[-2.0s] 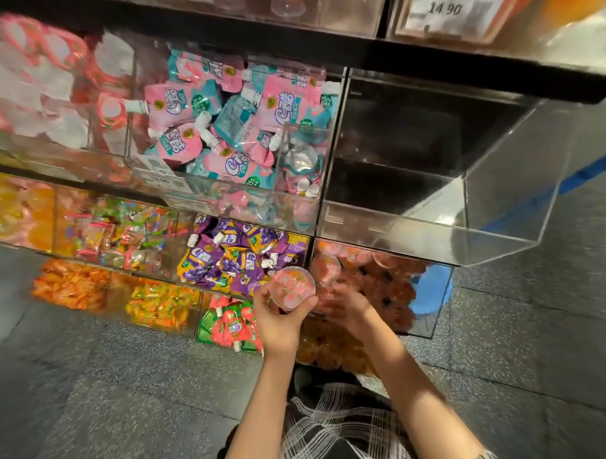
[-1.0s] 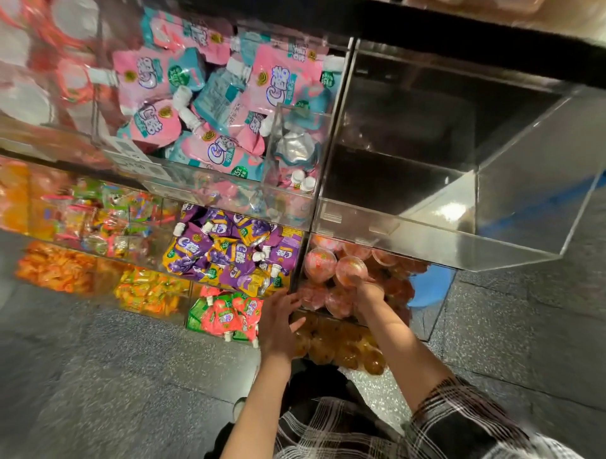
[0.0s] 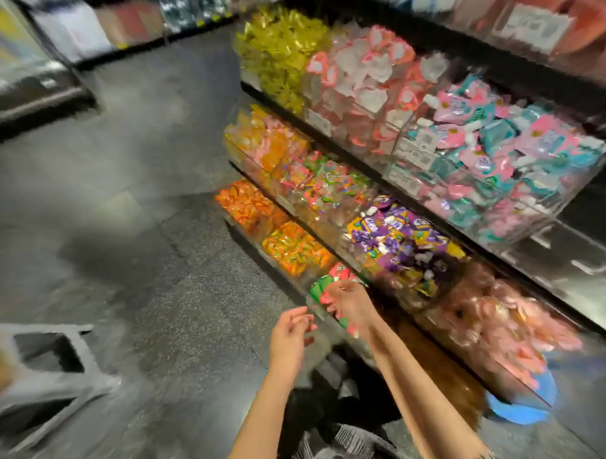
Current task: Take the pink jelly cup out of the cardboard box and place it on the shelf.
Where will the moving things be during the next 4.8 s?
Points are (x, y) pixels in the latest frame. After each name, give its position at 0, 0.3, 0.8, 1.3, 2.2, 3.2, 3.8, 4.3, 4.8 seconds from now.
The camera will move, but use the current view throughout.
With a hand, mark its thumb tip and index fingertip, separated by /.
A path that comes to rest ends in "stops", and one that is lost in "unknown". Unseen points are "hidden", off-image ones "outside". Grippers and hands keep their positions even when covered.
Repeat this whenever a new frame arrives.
left hand: (303, 320)/(309, 312) (133, 378)/(142, 367) outside outside outside outside outside outside outside
right hand: (331, 292)/(327, 292) (156, 321)/(150, 320) outside outside outside outside outside outside outside

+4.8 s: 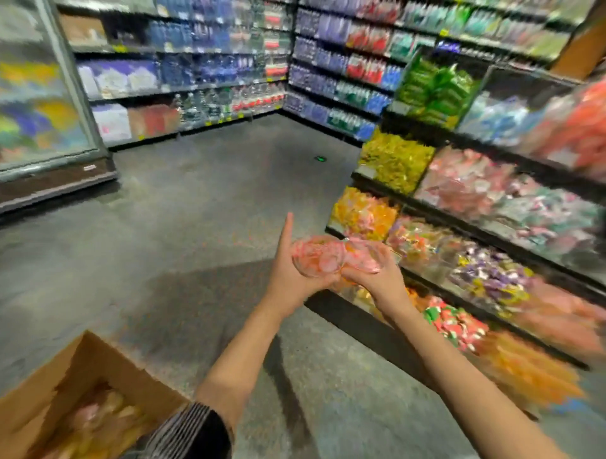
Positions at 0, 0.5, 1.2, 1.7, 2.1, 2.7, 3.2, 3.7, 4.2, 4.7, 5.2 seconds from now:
pink jelly cup: (365, 256) outside outside outside (604, 318) (588, 322) (599, 317) stops
pink jelly cup: (317, 256) outside outside outside (594, 293) (581, 299) outside outside hidden hidden hidden
left hand: (345, 276)/(295, 212) outside outside outside outside/(584, 281) (594, 311)/(570, 287) outside/(596, 287) outside (601, 314)/(588, 296) (605, 311)/(588, 294) (576, 314)/(568, 306)
right hand: (335, 279)/(358, 248) outside outside outside (602, 317)/(595, 307) (586, 329)/(586, 315) outside outside unknown

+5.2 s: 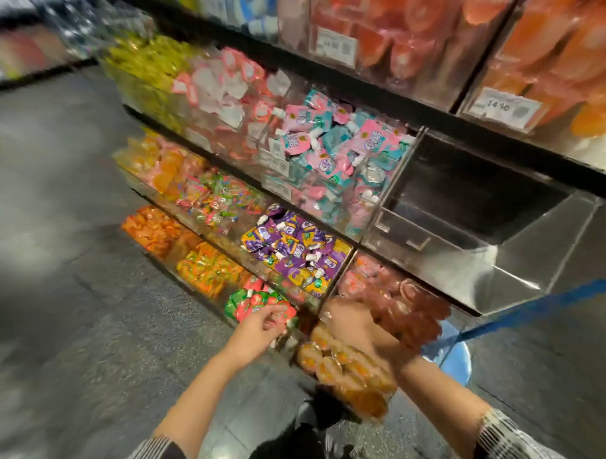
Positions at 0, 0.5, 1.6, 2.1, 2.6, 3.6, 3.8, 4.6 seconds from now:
left hand: (282, 329)/(286, 313) outside unknown
right hand: (334, 325)/(342, 320) outside outside outside outside outside outside outside

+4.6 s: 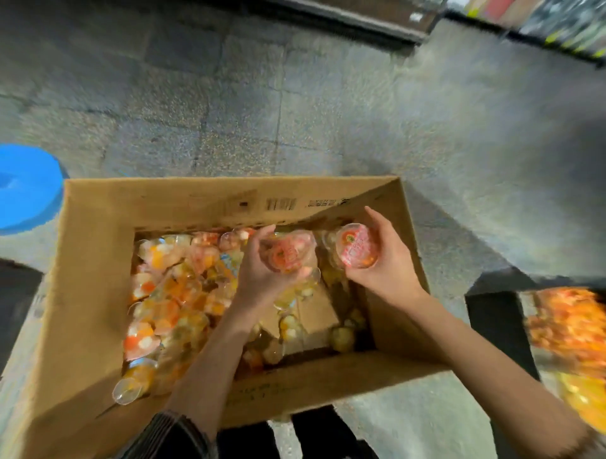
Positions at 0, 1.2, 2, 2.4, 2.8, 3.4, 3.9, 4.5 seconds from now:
pink jelly cup: (289, 252) hidden outside outside outside outside outside outside
pink jelly cup: (356, 246) hidden outside outside outside outside stops

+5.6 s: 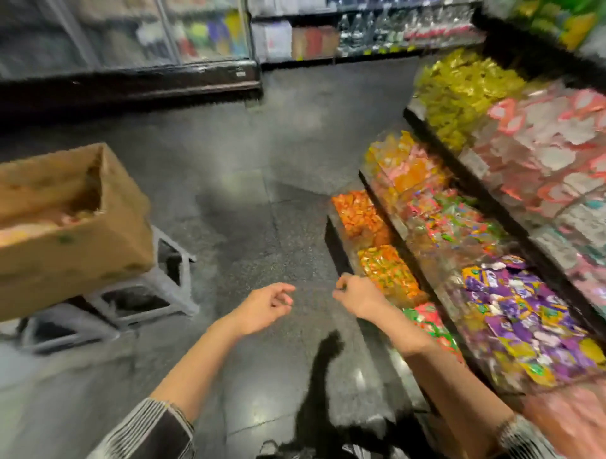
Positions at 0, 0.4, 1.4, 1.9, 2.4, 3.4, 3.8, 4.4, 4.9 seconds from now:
pink jelly cup: hidden hidden hidden outside (6, 255) outside outside outside outside
pink jelly cup: hidden hidden hidden (18, 276) (18, 276) (19, 281) (7, 267) outside (14, 233)
left hand: (286, 310)/(294, 292) (98, 332)/(109, 311) outside outside outside outside outside outside outside
right hand: (332, 293)/(336, 290) (153, 286)/(162, 281) outside outside (9, 256)/(11, 248) (14, 288)/(20, 274) outside/(10, 261) outside outside/(33, 219)

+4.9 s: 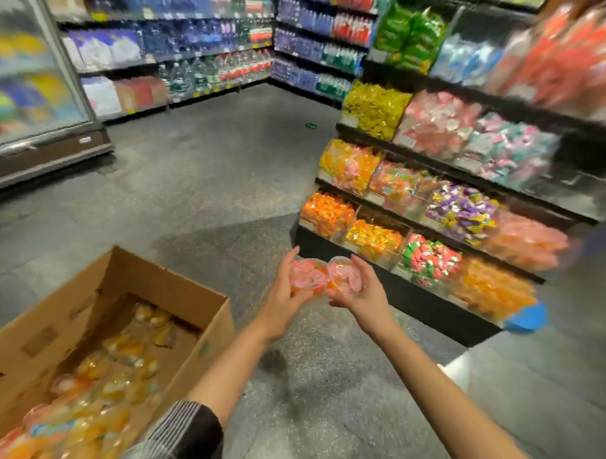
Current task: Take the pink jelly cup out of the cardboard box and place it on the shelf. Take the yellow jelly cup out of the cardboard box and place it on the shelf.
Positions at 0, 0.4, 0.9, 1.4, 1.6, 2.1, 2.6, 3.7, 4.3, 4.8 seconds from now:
pink jelly cup: (308, 276) (519, 279) (563, 260) (542, 222) (545, 218) (544, 222) (547, 226) (577, 244) (564, 254) hidden
pink jelly cup: (344, 275) (550, 291) (605, 280) (605, 241) (595, 235) (547, 250) (546, 248) (552, 244) (552, 244) hidden
left hand: (321, 289)/(303, 250) (539, 303)/(503, 251) (574, 276)/(561, 247) (555, 232)/(535, 213) (554, 229)/(539, 211) (549, 234)/(543, 215) (557, 237)/(546, 223) (554, 235)/(544, 228) (543, 232)/(531, 227) (515, 225)/(517, 220)
right hand: (325, 292)/(348, 256) (530, 297)/(556, 277) (586, 285)/outside (590, 247)/outside (585, 241)/(595, 235) (543, 251)/(544, 251) (541, 245)/(550, 242) (580, 246)/(574, 241) (569, 257)/(558, 244) (532, 226)/(525, 226)

